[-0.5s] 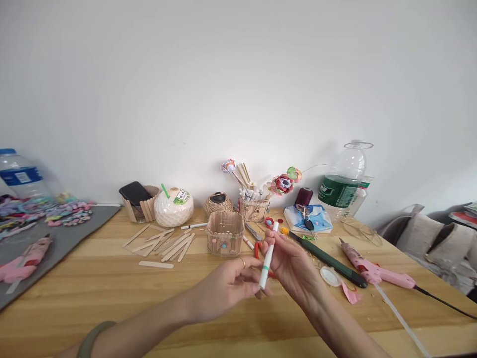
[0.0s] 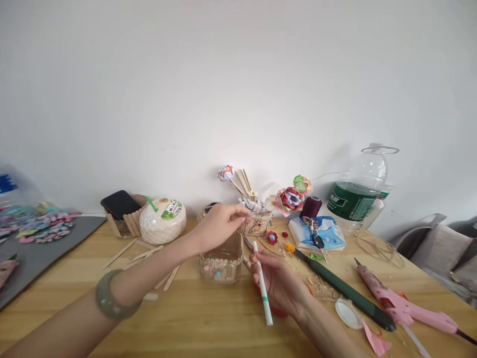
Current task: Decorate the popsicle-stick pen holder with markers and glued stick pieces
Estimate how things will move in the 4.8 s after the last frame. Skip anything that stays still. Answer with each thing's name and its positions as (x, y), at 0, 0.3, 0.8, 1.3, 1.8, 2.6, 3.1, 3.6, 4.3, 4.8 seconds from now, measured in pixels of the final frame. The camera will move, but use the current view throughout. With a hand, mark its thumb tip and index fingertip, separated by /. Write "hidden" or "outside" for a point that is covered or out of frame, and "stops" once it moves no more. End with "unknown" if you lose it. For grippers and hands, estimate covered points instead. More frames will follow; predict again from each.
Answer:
popsicle-stick pen holder with blue-centered flower: (221, 261) (221, 261) (221, 261) (221, 261) (221, 261) (221, 261) (221, 261) (221, 261) (223, 254) (221, 279)
white marker with green band: (262, 282) (267, 277) (263, 277) (264, 274) (272, 269) (261, 283) stops
white marker with pink band: hidden hidden (250, 190) (250, 177) (243, 233) (278, 343) outside outside outside (303, 302)
small white marker cap: hidden hidden hidden (257, 192) (244, 261) outside outside outside (215, 259) (204, 253)
left hand: (242, 218)/(253, 220) (256, 206)/(260, 205) (250, 184)/(253, 183) (245, 162)/(245, 161) (246, 203)/(246, 204) outside outside outside (217, 261)/(210, 273) (217, 258)/(200, 271)
right hand: (254, 254)/(256, 250) (257, 251)/(257, 247) (256, 257)/(254, 254) (259, 248)/(256, 248) (264, 244)/(263, 247) (252, 323)/(260, 349) outside (307, 354)/outside (297, 339)/outside (266, 281)/(265, 293)

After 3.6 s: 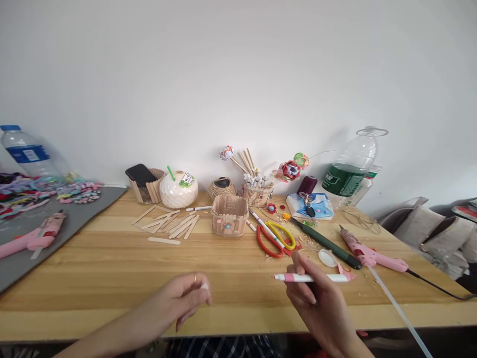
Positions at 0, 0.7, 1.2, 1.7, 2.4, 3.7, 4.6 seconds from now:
popsicle-stick pen holder with blue-centered flower: (230, 216) (234, 215) (233, 230) (233, 234) (219, 242) stops
white marker with pink band: (313, 277) (302, 267) (297, 225) (269, 219) (261, 209) (259, 216) (261, 216)
small white marker cap: (204, 288) (228, 214) (222, 206) (219, 210) (201, 213) stops
left hand: (214, 289)/(206, 307) (231, 215)/(225, 224) (233, 209)/(219, 219) (229, 210)/(218, 222) (208, 211)/(202, 226) (210, 211)/(203, 226) (210, 211)/(206, 226)
right hand: (297, 253)/(306, 281) (291, 248)/(277, 263) (272, 214)/(270, 225) (248, 208)/(250, 221) (232, 208)/(243, 219) (227, 211)/(239, 226) (230, 211)/(241, 226)

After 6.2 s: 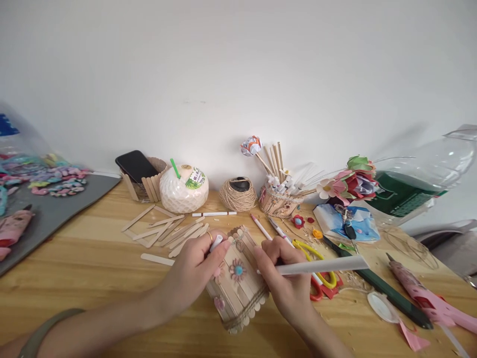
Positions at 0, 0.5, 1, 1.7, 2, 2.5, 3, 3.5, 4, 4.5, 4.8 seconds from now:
popsicle-stick pen holder with blue-centered flower: (238, 278) (237, 278) (237, 277) (233, 275) stops
white marker with pink band: (314, 266) (316, 265) (314, 264) (310, 261) (305, 263) (304, 260) (305, 259) (305, 258) (310, 259) stops
small white marker cap: (217, 242) (218, 241) (217, 240) (215, 234) stops
left hand: (228, 239)/(217, 263) (228, 239)/(222, 259) (229, 238)/(220, 261) (229, 232)/(213, 252) stops

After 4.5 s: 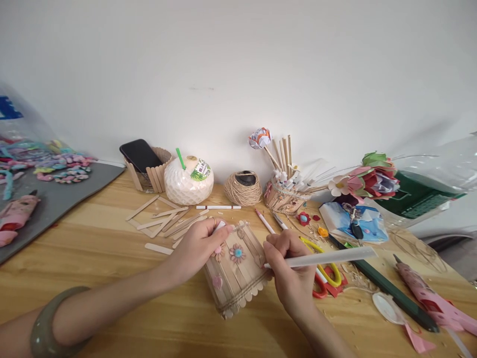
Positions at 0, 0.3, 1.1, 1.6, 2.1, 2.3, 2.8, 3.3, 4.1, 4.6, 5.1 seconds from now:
white marker with pink band: (320, 259) (322, 258) (325, 258) (329, 258) (337, 266) (335, 266) (333, 266) (334, 268) (336, 266) (336, 265) (340, 262)
small white marker cap: (220, 226) (220, 226) (221, 227) (220, 228) (218, 237) stops
left hand: (234, 223)/(216, 243) (234, 223)/(217, 243) (234, 225)/(216, 244) (233, 225)/(217, 244) (231, 234)/(221, 258) (231, 234)/(227, 254) (231, 234)/(219, 259) (231, 234)/(220, 258) (230, 234)/(222, 259) stops
right hand: (264, 240)/(282, 266) (267, 238)/(283, 264) (270, 234)/(285, 261) (272, 236)/(287, 262) (273, 241)/(294, 261) (271, 243)/(293, 265) (270, 242)/(289, 263) (271, 242)/(291, 264) (272, 243)/(293, 263) (272, 241)/(292, 263) (277, 233)/(291, 252)

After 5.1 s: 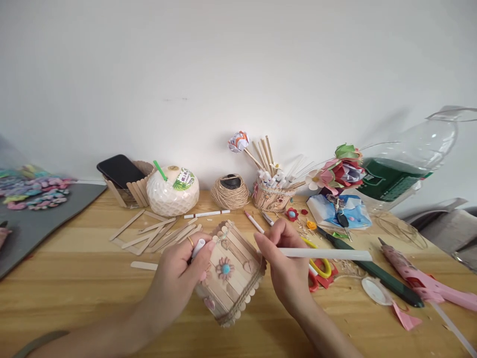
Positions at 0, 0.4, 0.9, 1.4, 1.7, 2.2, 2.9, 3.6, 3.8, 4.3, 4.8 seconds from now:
white marker with pink band: (315, 254) (314, 262) (312, 262) (312, 261) (314, 260) (314, 260) (314, 259) (312, 258) (308, 259) (311, 261) (308, 270)
left hand: (211, 241)/(209, 266) (213, 243)/(207, 268) (213, 243)/(206, 266) (213, 242)/(203, 267) (213, 242)/(200, 269) (211, 242)/(209, 264) (212, 241)/(205, 266) (211, 241)/(205, 264) (212, 240)/(205, 263) (213, 234)/(209, 256) (213, 235)/(213, 252)
right hand: (257, 233)/(273, 250) (253, 244)/(275, 264) (252, 245)/(272, 267) (251, 242)/(271, 263) (254, 241)/(272, 263) (254, 242)/(273, 262) (255, 244)/(274, 264) (254, 246)/(274, 265) (252, 247)/(274, 267) (251, 247)/(272, 261) (246, 248)/(266, 270)

